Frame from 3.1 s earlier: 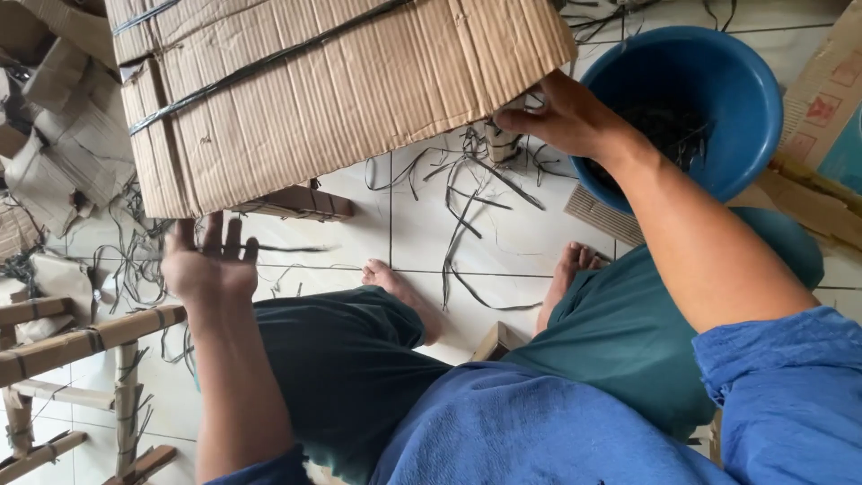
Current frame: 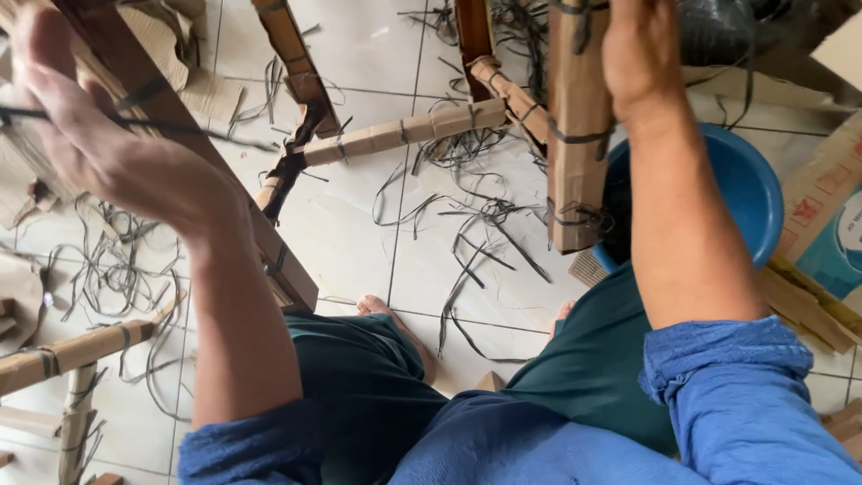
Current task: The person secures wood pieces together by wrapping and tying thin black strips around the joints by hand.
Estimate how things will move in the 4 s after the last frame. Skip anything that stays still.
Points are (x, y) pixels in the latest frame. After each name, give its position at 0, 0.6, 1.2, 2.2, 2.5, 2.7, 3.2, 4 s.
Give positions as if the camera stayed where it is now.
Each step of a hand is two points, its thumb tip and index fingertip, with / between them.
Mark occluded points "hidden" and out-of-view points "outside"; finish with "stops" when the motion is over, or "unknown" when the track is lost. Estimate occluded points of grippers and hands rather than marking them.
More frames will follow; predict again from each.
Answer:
wooden chair wrapped in cardboard: (323, 121) outside stops
thin black strip: (141, 124) (492, 179) (569, 74) (531, 76) (629, 72) (633, 68) (635, 58) (626, 61)
left hand: (39, 98)/(27, 32) (465, 153)/(498, 103) (531, 69)/(539, 79) (505, 81)/(519, 84) (590, 72)/(586, 82) (609, 64)/(602, 71) (600, 72)/(606, 62) (618, 70)/(580, 109)
right hand: outside (560, 188)/(540, 221) (604, 68)/(586, 88) (662, 50)/(668, 85) (650, 76)/(654, 95) (651, 75)/(651, 89) (693, 62)/(667, 83) (638, 64)/(632, 56)

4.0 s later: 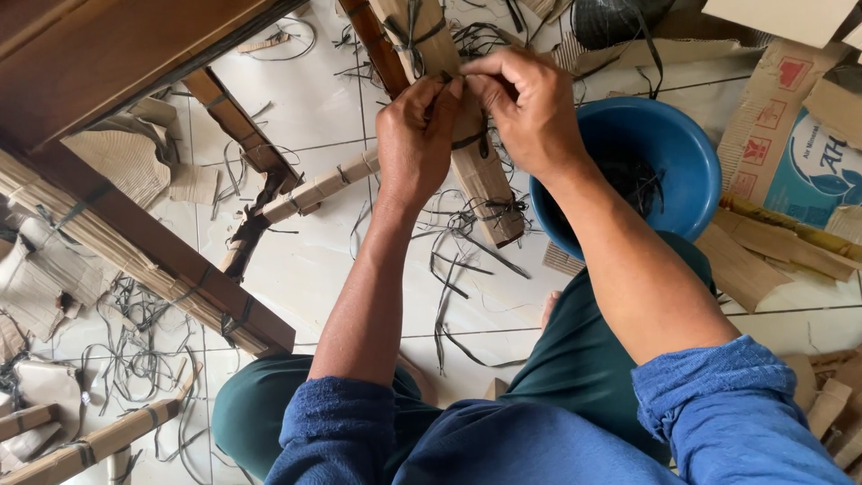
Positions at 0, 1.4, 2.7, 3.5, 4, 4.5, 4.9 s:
thin black strip: (458, 77) (449, 106) (450, 104) (457, 102) (467, 92) (471, 89) (451, 100)
left hand: (457, 85)/(439, 124) (424, 94)/(419, 75) (426, 119)/(428, 129) (440, 97)/(449, 106) (467, 95)/(472, 104) (471, 46)/(463, 64) (409, 22)/(411, 14)
right hand: (464, 77)/(461, 72) (454, 109)/(465, 116) (474, 81)/(493, 99) (472, 87)/(478, 109) (472, 89)/(481, 104) (480, 88)/(486, 104) (479, 93)/(481, 110)

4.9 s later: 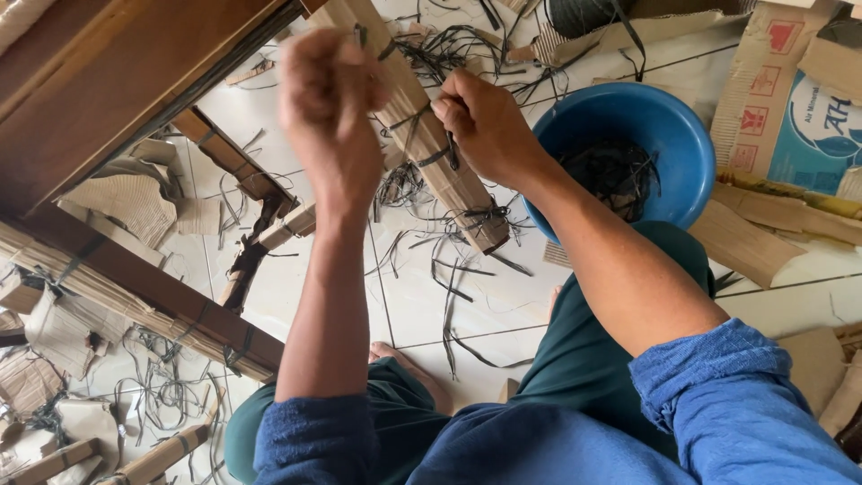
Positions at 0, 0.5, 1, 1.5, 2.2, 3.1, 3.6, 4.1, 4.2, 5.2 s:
thin black strip: (411, 117) (411, 120) (431, 107) (432, 100) (440, 99) (438, 102) (439, 101) (433, 103) stops
left hand: (350, 52)/(349, 44) (425, 129)/(384, 139) (437, 114)/(439, 122) (427, 86)/(434, 107) (422, 111)/(436, 106) (435, 111)/(441, 106) (424, 116)/(440, 108) (413, 110)/(417, 111) (413, 115)/(419, 114) (403, 104)/(409, 106)
right hand: (443, 104)/(447, 120) (436, 105)/(445, 116) (438, 101)/(442, 114) (439, 96)/(447, 113) (453, 99)/(455, 109) (437, 95)/(436, 108) (448, 102)/(446, 114) (439, 100)/(418, 93) (431, 98)/(427, 104) (434, 99)/(438, 104)

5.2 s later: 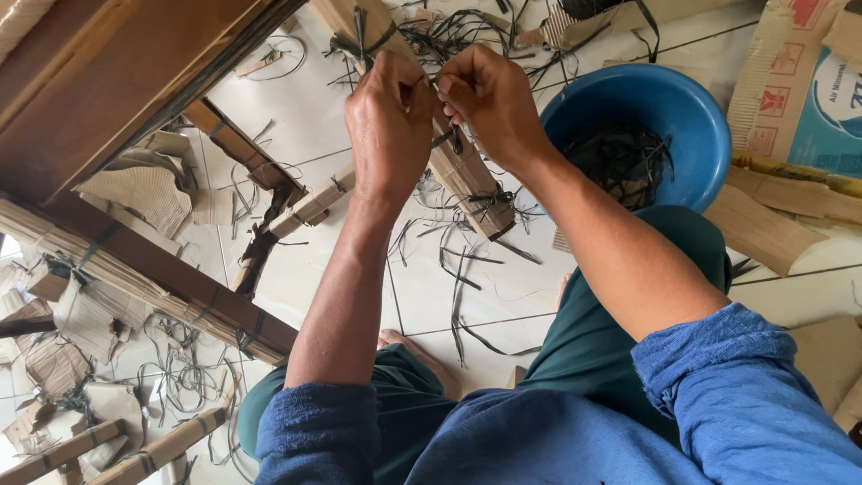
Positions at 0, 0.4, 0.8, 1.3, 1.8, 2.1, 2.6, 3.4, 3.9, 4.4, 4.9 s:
thin black strip: (432, 85) (426, 83) (426, 83) (426, 85) (425, 84) (429, 83) (431, 86) (432, 90) (421, 87) (430, 94) (418, 109)
left hand: (409, 88)/(415, 89) (411, 84)/(412, 86) (408, 84)/(410, 77) (419, 95)/(392, 69) (410, 95)/(391, 72) (414, 98)/(395, 75) (416, 98)/(404, 79) (413, 104)/(396, 85) (418, 96)/(397, 88) (412, 119)/(410, 106) (404, 132)/(387, 116)
right hand: (441, 82)/(444, 87) (435, 93)/(433, 96) (433, 91)/(430, 95) (430, 92)/(434, 101) (433, 90)/(434, 98) (429, 91)/(435, 99) (438, 95)/(435, 98) (435, 94)/(432, 94) (428, 86)/(424, 88) (446, 67)/(449, 84) (463, 48)/(454, 53)

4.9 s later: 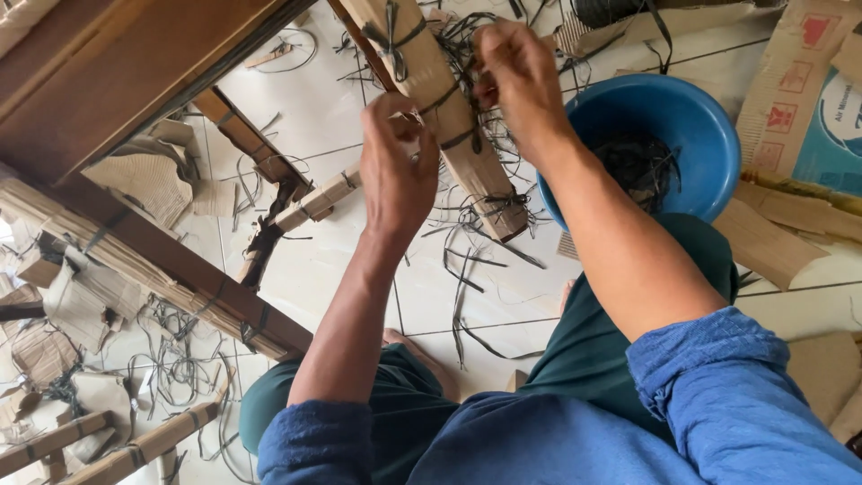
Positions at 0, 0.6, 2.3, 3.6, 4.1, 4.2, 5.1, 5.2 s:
wooden chair wrapped in cardboard: (211, 104) (200, 133) (221, 283) stops
thin black strip: hidden hidden (448, 313) (240, 268) (225, 266) (222, 266) (166, 281) (162, 279)
left hand: (421, 126)/(406, 108) (251, 278)/(201, 286) (116, 354)/(130, 333) (174, 252)/(194, 242) (146, 259)/(165, 248) (141, 264)/(155, 258) (166, 270)/(172, 269) (174, 273)/(170, 265)
right hand: (485, 44)/(475, 48) (519, 49)/(510, 36) (473, 294)/(480, 296) (251, 268)/(246, 270) (230, 269)/(228, 270) (231, 268)/(236, 273) (154, 288)/(171, 283) (148, 287)/(160, 286)

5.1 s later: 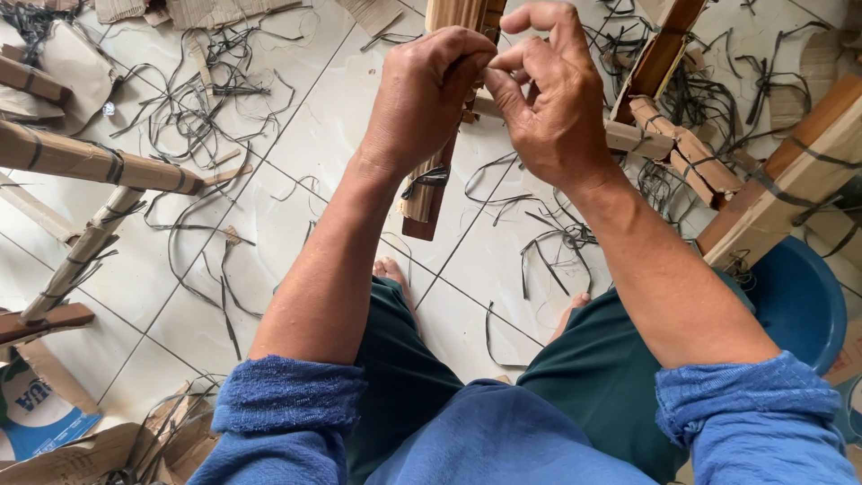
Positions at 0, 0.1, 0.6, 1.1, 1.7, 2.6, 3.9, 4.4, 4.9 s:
thin black strip: (485, 67) (485, 62) (481, 51) (464, 35) (454, 43) (461, 60) (460, 54) (465, 59) (484, 64)
left hand: (484, 55)/(489, 60) (479, 64)/(493, 55) (480, 52)/(465, 79) (461, 41)/(452, 50) (452, 30)/(439, 23) (449, 64)/(444, 68) (444, 58)/(435, 68) (435, 59)/(441, 73) (461, 76)/(465, 69)
right hand: (488, 65)/(498, 76) (490, 59)/(497, 69) (487, 52)/(494, 63) (472, 69)/(478, 15) (460, 55)/(455, 51) (466, 59)/(473, 74) (478, 36)/(500, 63) (501, 55)/(508, 81) (518, 57)/(516, 80)

